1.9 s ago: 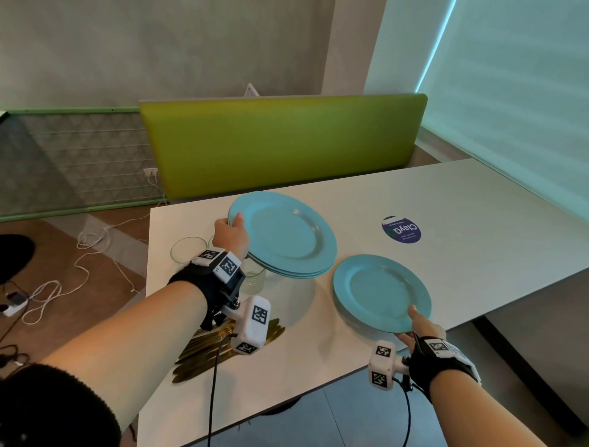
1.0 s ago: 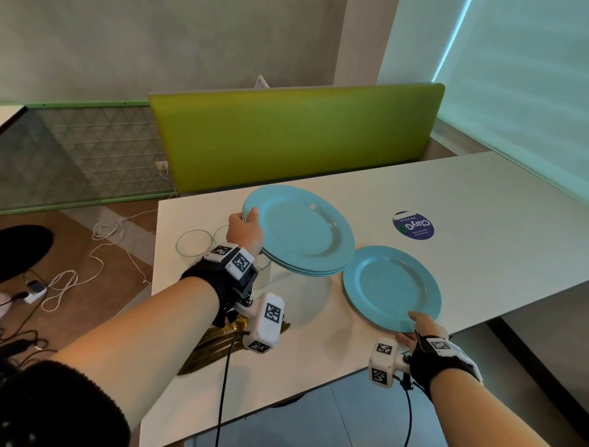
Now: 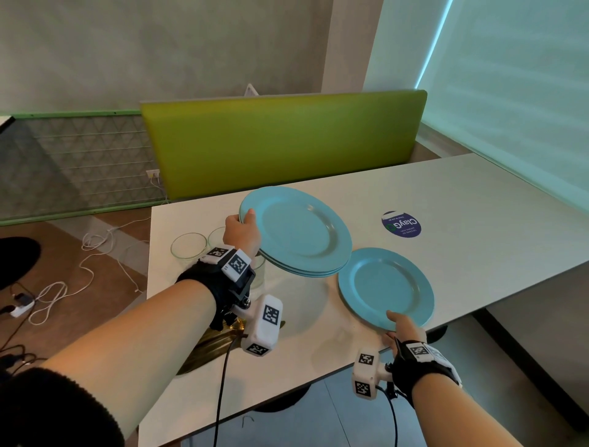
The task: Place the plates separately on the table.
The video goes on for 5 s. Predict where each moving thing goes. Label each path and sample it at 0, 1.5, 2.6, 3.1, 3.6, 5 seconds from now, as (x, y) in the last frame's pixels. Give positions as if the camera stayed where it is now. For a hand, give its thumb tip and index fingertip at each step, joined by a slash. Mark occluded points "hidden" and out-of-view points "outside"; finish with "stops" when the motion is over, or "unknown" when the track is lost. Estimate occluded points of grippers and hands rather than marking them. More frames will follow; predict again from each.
light blue plate: (386, 288) (381, 287) (366, 299) stops
light blue plate: (295, 229) (300, 224) (427, 218) (454, 240) (481, 261) (482, 254)
light blue plate: hidden hidden (392, 192) (393, 187) (394, 187) (408, 184)
left hand: (249, 209)/(247, 219) (253, 203)/(253, 214) (389, 175)/(386, 189) (366, 167)/(358, 176) (366, 166)/(359, 176) (377, 159)/(372, 171)
right hand: (384, 313)/(390, 318) (382, 307)/(392, 316) (480, 215)/(471, 224) unknown

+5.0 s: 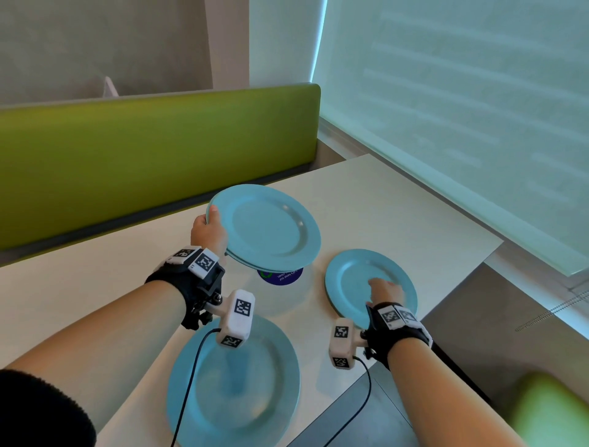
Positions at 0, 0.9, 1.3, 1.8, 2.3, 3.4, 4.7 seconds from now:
light blue plate: (370, 288) (387, 288) stops
light blue plate: (264, 228) (214, 254) (211, 270) (198, 261) (185, 251) stops
light blue plate: hidden (98, 232) (54, 235) (60, 232) (63, 232) (91, 227) (293, 220)
left hand: (209, 205)/(215, 216) (5, 220)/(26, 229) outside outside outside outside/(20, 227) (168, 203)/(178, 218)
right hand: (369, 284)/(370, 287) (252, 271)/(252, 265) (239, 278)/(245, 274) (210, 261)/(218, 271) (190, 261)/(201, 266) (187, 246)/(192, 259) (296, 233)/(301, 235)

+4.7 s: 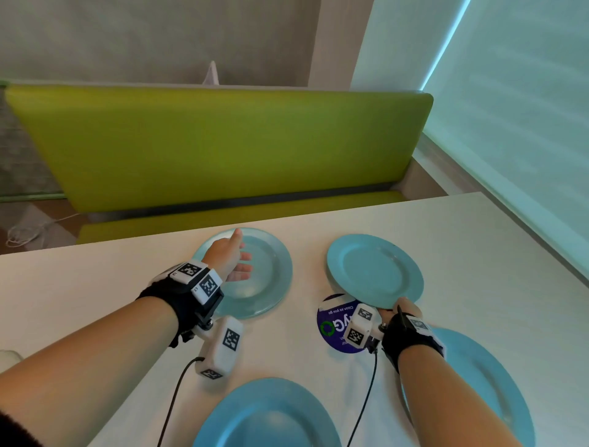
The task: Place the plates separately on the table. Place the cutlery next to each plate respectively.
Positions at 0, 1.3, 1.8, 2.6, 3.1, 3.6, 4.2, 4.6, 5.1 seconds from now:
light blue plate: (375, 271) (374, 252) stops
left hand: (239, 226)/(246, 243) (229, 226)/(236, 242) (230, 223)/(238, 239) (233, 222)/(240, 238) (231, 233)/(239, 248) (240, 275)/(247, 287) outside outside outside
right hand: (376, 290)/(381, 294) (381, 274)/(380, 282) unknown

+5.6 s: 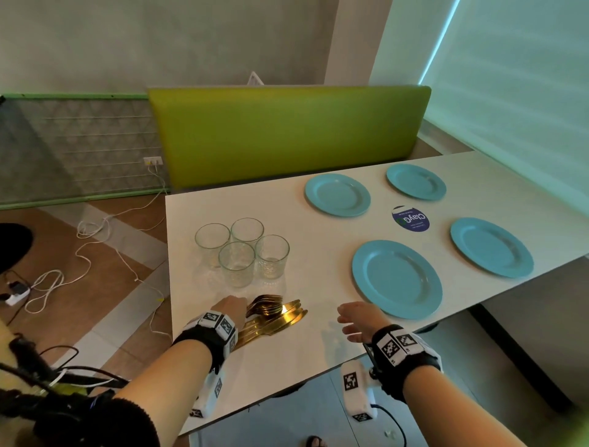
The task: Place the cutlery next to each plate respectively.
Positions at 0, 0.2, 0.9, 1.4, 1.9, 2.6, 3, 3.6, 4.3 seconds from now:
bunch of gold cutlery: (260, 308) (259, 309) (341, 267) (424, 221) (478, 173) (496, 166) (486, 165) (473, 166) (469, 169)
gold spoon: hidden hidden hidden hidden (444, 247) (430, 260) stops
left hand: (242, 312)/(240, 305) (241, 309)/(240, 304) (338, 276)/(340, 279) (388, 253)/(388, 257) (398, 227)/(400, 229) (403, 223)/(405, 224) stops
right hand: (339, 310)/(338, 312) (337, 310)/(336, 311) (342, 271)/(336, 271) (390, 248)/(389, 250) (441, 250)/(440, 253) (429, 259)/(432, 267) (429, 260)/(429, 267) (430, 265)/(429, 266) (431, 266)/(428, 266)

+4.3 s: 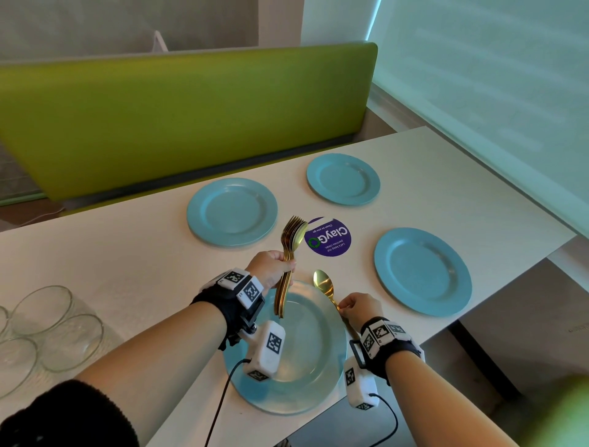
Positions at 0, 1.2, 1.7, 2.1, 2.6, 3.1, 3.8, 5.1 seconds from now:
bunch of gold cutlery: (288, 262) (359, 249) (359, 221) (353, 214) (352, 213) (353, 215) (356, 222) (316, 246)
gold spoon: hidden hidden (438, 228) (449, 235) (445, 239) (443, 239) (442, 233) (453, 245)
left hand: (296, 262)/(295, 266) (368, 257)/(366, 258) (365, 226)/(366, 227) (358, 219)/(359, 217) (356, 222)/(359, 217) (358, 224)/(360, 219) (363, 230)/(364, 225) (325, 261)/(324, 257)
right hand: (342, 309)/(339, 309) (367, 249)/(364, 253) (440, 230)/(435, 234) (459, 236)/(456, 245) (452, 244)/(448, 249) (451, 244)/(444, 246) (444, 229)/(441, 229) (327, 250)/(328, 252)

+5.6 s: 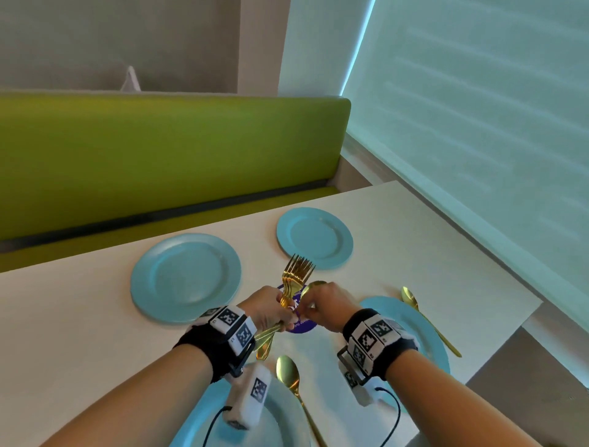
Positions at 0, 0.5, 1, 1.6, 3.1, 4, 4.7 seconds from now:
bunch of gold cutlery: (286, 299) (260, 244) (242, 236) (254, 240) (257, 241) (257, 243) (246, 253)
gold spoon: (311, 288) (360, 212) (355, 198) (349, 194) stops
left hand: (293, 323)/(293, 316) (270, 249)/(268, 246) (252, 242)/(250, 238) (261, 245)/(260, 241) (265, 245)/(264, 241) (266, 247)/(265, 243) (263, 262)/(255, 258)
right hand: (299, 310)/(294, 309) (342, 252)/(340, 254) (360, 234)/(362, 239) (359, 234)/(360, 239) (354, 230)/(347, 231) (341, 226)/(334, 220) (258, 257)/(253, 260)

